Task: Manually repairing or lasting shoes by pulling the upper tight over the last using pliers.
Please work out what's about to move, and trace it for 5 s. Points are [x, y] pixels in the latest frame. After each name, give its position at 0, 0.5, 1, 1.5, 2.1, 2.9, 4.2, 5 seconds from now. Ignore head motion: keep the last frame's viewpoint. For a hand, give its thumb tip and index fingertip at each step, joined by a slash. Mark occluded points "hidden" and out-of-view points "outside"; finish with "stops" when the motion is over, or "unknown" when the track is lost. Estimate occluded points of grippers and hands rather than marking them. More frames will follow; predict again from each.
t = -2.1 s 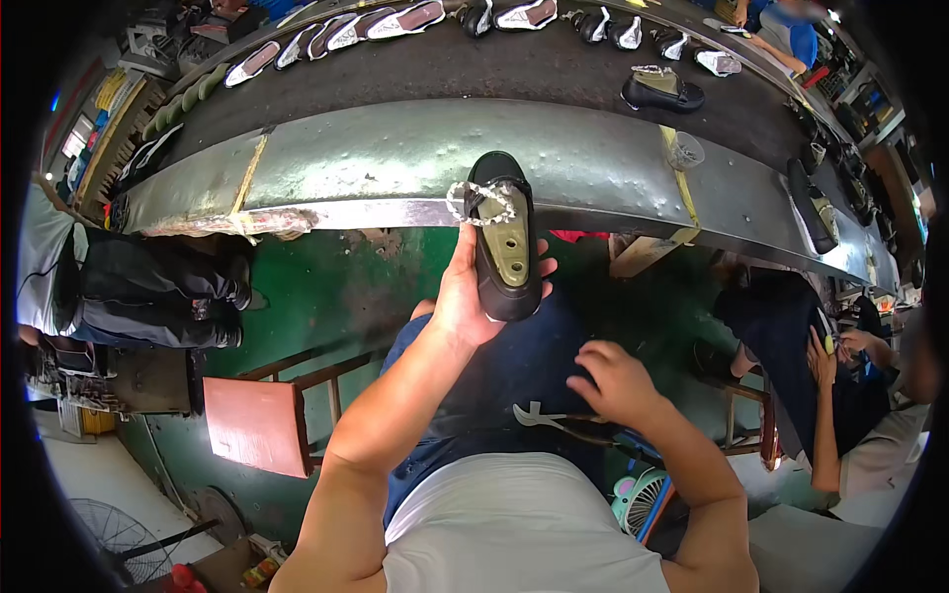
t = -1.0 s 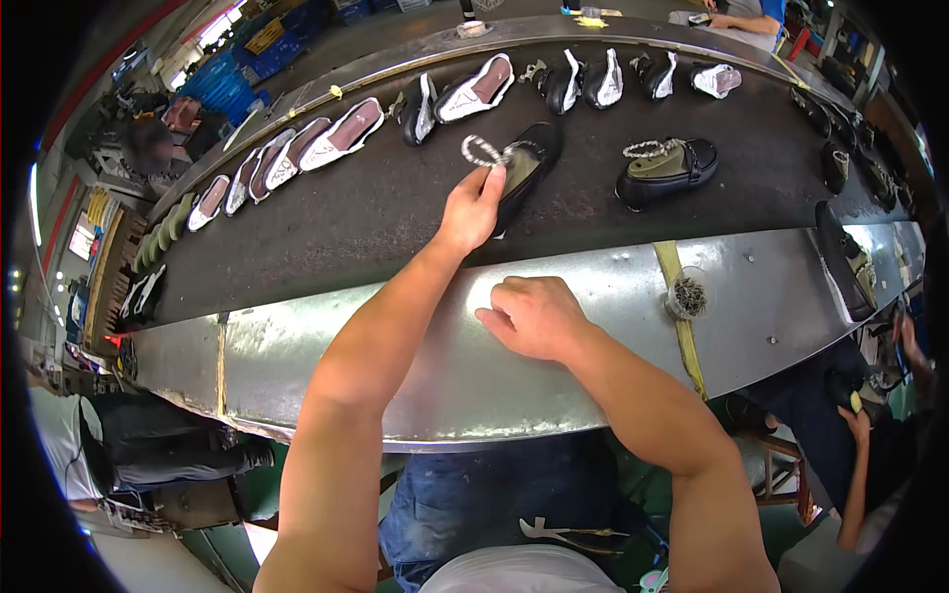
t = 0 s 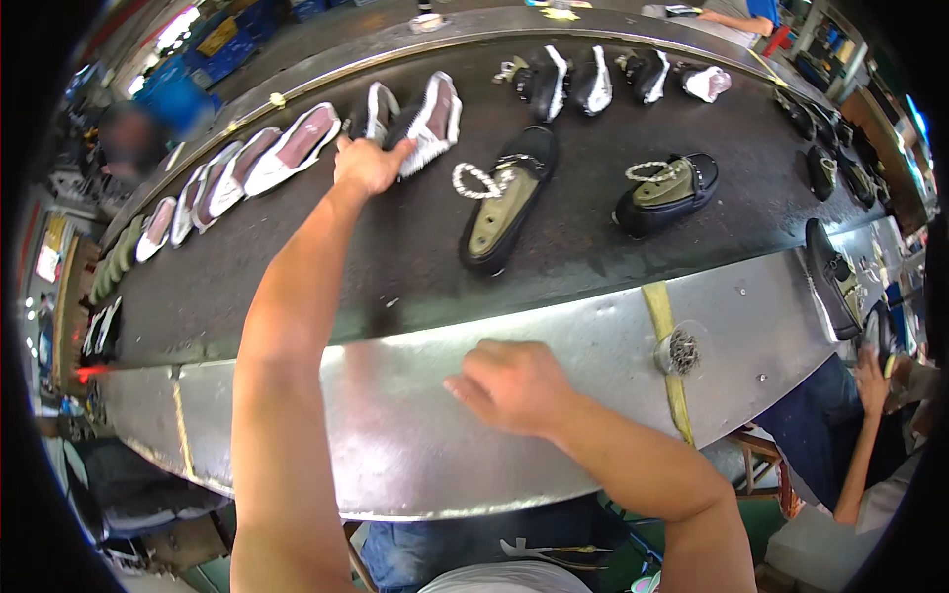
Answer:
black and olive loafer on a last: [427, 126] [302, 474] [322, 432] outside [467, 590] outside [455, 582] outside
black and olive loafer on a last: [371, 119] [250, 406] [253, 416] stops
metal lasting pliers: [546, 551] [546, 551] [547, 560] [536, 536] [553, 507] [501, 477] [498, 523] [523, 551]
left hand: [414, 144]/[367, 154] [284, 514]/[255, 499] [339, 406]/[312, 343] [453, 582]/[421, 540] [449, 567]/[441, 544] [458, 581]/[458, 558] [427, 562]/[421, 536] outside
right hand: [452, 384]/[479, 383] [453, 425]/[486, 419] outside/[562, 574] outside/[529, 590] outside/[500, 588] [474, 572]/[472, 558] [493, 575]/[505, 569] outside

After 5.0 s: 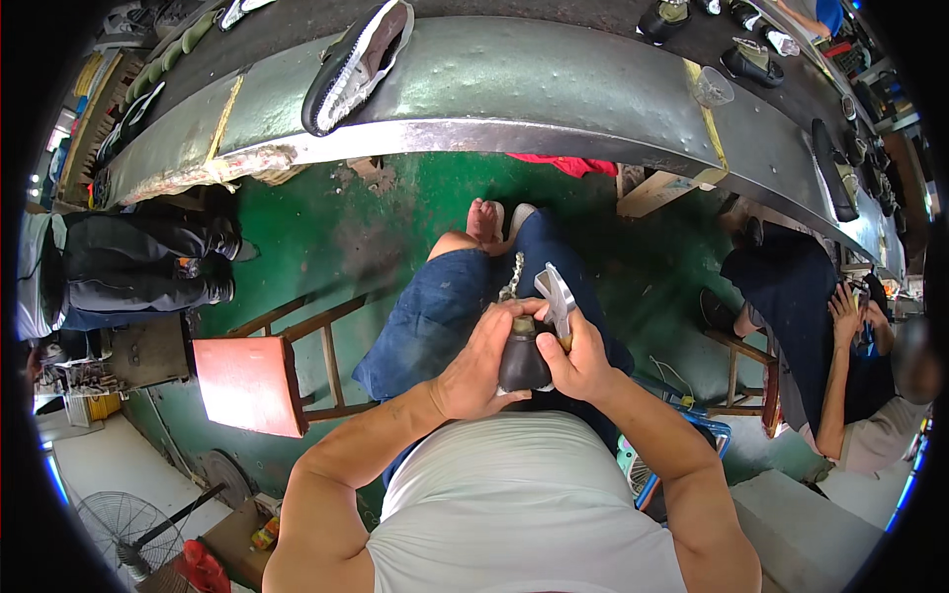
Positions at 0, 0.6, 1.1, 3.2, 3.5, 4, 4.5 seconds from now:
black and olive loafer on a last: [523, 353] [522, 340] [527, 291] [536, 307] [531, 314] [533, 289] [516, 324]
metal lasting pliers: [559, 305] [532, 315] [583, 267] [557, 288] [557, 294] [601, 335] [595, 334]
left hand: [529, 393]/[523, 307] [500, 352]/[515, 288] [503, 268]/[509, 277] [535, 334]/[539, 291] [521, 345]/[496, 306] [491, 340]/[522, 272] [526, 248]/[531, 270]
right hand: [537, 339]/[538, 317] [523, 378]/[532, 299] [548, 303]/[562, 285] [565, 304]/[580, 308] [561, 319]/[575, 323] [590, 364]/[584, 351] [596, 356]/[590, 344]

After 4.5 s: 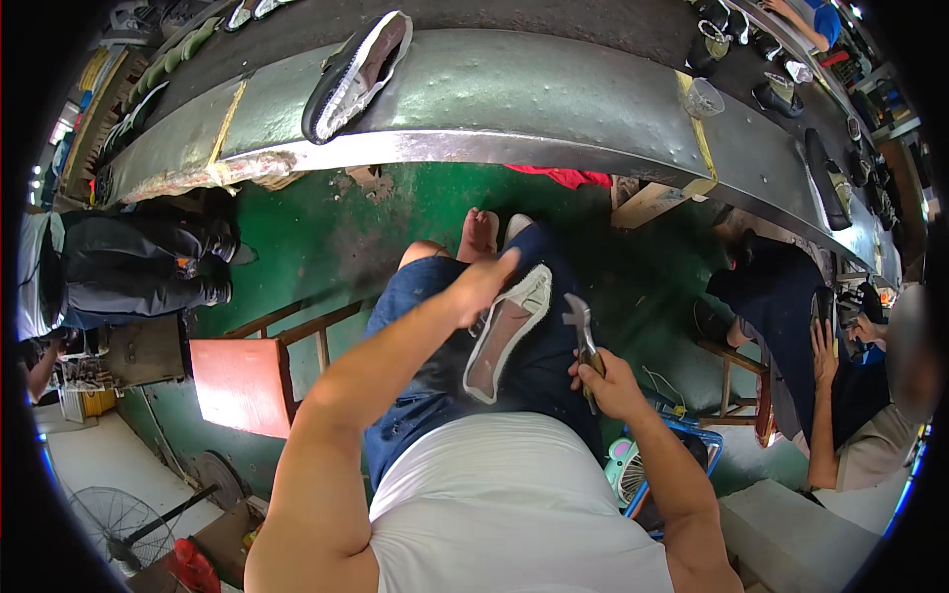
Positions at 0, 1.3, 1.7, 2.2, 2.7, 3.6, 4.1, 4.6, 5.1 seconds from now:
black and olive loafer on a last: [506, 331] [519, 322] [525, 323] [522, 326] [517, 324] outside [490, 0] outside outside
black and olive loafer on a last: [357, 76] [357, 76] [357, 76] [357, 76] [357, 76] [357, 76] [357, 76] [372, 125] [479, 311]
metal lasting pliers: [584, 341] [545, 343] [574, 331] [548, 309] [542, 318] [626, 109] [621, 111] [623, 109] [574, 296]
left hand: [516, 256]/[521, 278] [519, 333]/[520, 290] [523, 333]/[535, 306] [516, 338]/[497, 284] [503, 371]/[486, 310] outside [475, 8]/[495, 3] [408, 51]/[407, 35] [475, 269]/[483, 237]
right hand: [584, 363]/[579, 351] [534, 360]/[533, 367] [567, 353]/[561, 368] [552, 332]/[559, 336] [547, 346]/[553, 352] [633, 125]/[651, 112] [628, 126]/[647, 114] [630, 123]/[649, 111] [564, 318]/[565, 332]

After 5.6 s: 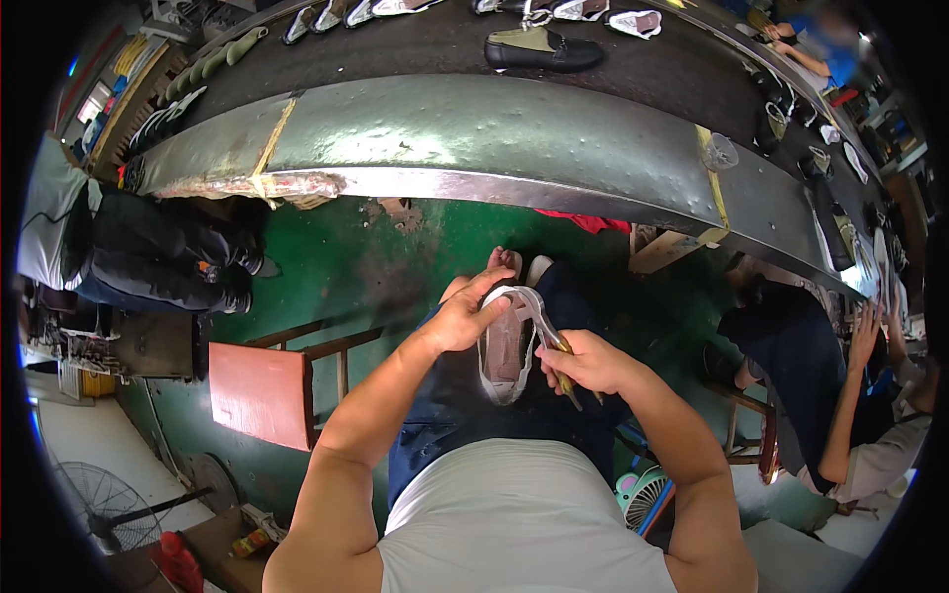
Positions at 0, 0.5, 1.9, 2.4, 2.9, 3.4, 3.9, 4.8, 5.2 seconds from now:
black and olive loafer on a last: [506, 341] [508, 341] [533, 365] [534, 357] [545, 358] [543, 355] [549, 348] [550, 355] [548, 346]
metal lasting pliers: [547, 335] [539, 329] [578, 318] [577, 346] [575, 386] [551, 381] [568, 347] [569, 339] [586, 377]
left hand: [505, 301]/[513, 273] [505, 308]/[514, 281] [519, 395]/[515, 331] [510, 359]/[512, 365] [528, 396]/[516, 339] [504, 343]/[522, 347] [523, 354]/[521, 330] [524, 376]/[511, 345] [513, 396]/[515, 331]
right hand: [540, 349]/[543, 361] [540, 358]/[550, 354] [565, 341]/[554, 335] [553, 379]/[549, 360] [589, 410]/[583, 383] [569, 397]/[577, 390] [581, 375]/[589, 358] [571, 363]/[581, 366] [581, 401]/[581, 395]

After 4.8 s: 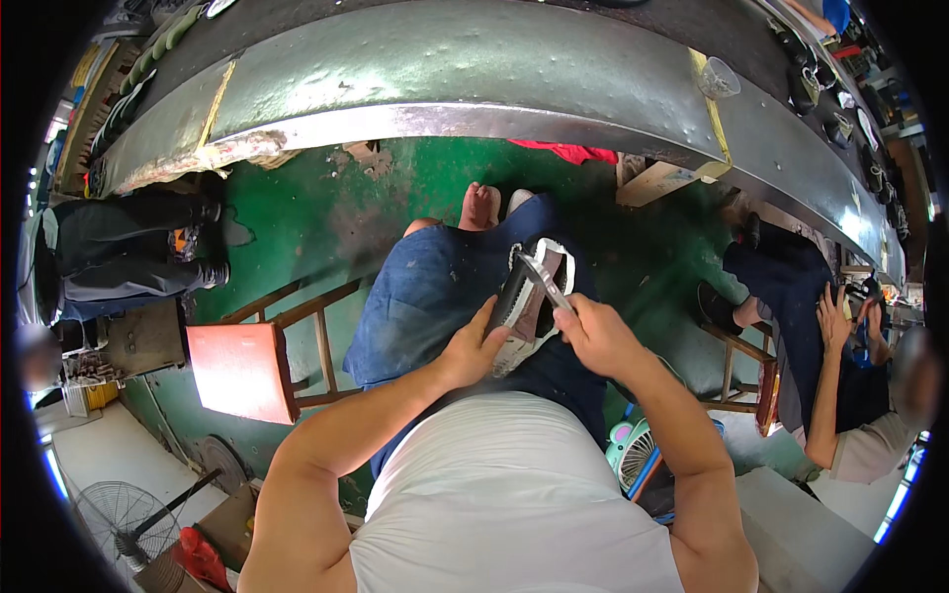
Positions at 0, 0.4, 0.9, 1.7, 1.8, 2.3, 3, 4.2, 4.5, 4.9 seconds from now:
black and olive loafer on a last: [531, 304] [528, 296] [511, 290] [509, 303] [510, 302] [517, 302] [515, 304] [527, 303] [525, 301] [512, 289]
metal lasting pliers: [550, 288] [572, 328] [591, 331] [536, 304] [532, 307] [572, 317] [576, 280] [559, 361] [564, 318] [588, 315]
left hand: [503, 329]/[488, 294] [492, 354]/[490, 280] [540, 216]/[525, 217] [495, 270]/[497, 262] [501, 270]/[500, 261] [527, 274]/[513, 265] [527, 282]/[513, 268] [522, 329]/[492, 271] [516, 343]/[487, 273] [526, 261]/[512, 242]
right hand: [553, 315]/[565, 317] [567, 355]/[568, 347] [580, 355]/[575, 343] [538, 329]/[553, 331] [530, 333]/[542, 335] [575, 335]/[566, 345] [576, 299]/[587, 307] [575, 374]/[591, 367] [568, 346]/[579, 347] [588, 349]/[589, 345]

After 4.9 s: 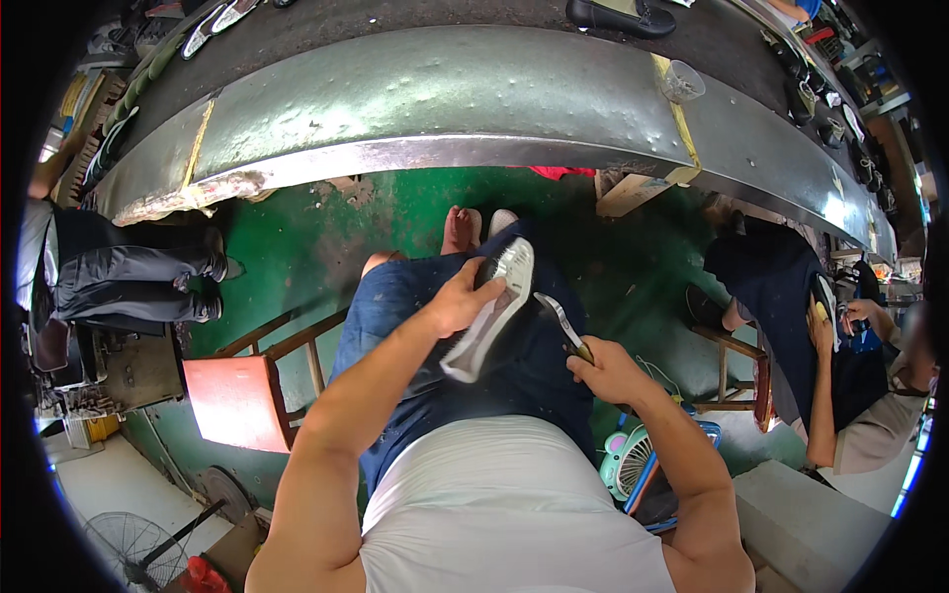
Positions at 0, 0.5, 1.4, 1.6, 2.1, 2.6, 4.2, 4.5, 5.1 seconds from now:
black and olive loafer on a last: [491, 308] [489, 334] [500, 341] [500, 341] [498, 343] [475, 294] outside stops
metal lasting pliers: [568, 329] [560, 342] [553, 356] [583, 345] [547, 321] [615, 152] [539, 36] [536, 33] [542, 9]
left hand: [502, 281]/[489, 262] [511, 324]/[508, 289] [531, 318]/[518, 304] [528, 319]/[516, 303] [530, 333]/[523, 306] [484, 272]/[475, 250] outside outside [392, 26]/[359, 46]
right hand: [570, 363]/[571, 359] [563, 370]/[567, 376] [572, 379]/[580, 373] [581, 370]/[590, 373] [553, 339]/[571, 342] [617, 182]/[635, 158] [551, 50]/[570, 40] [547, 47]/[567, 38] [545, 24]/[568, 15]

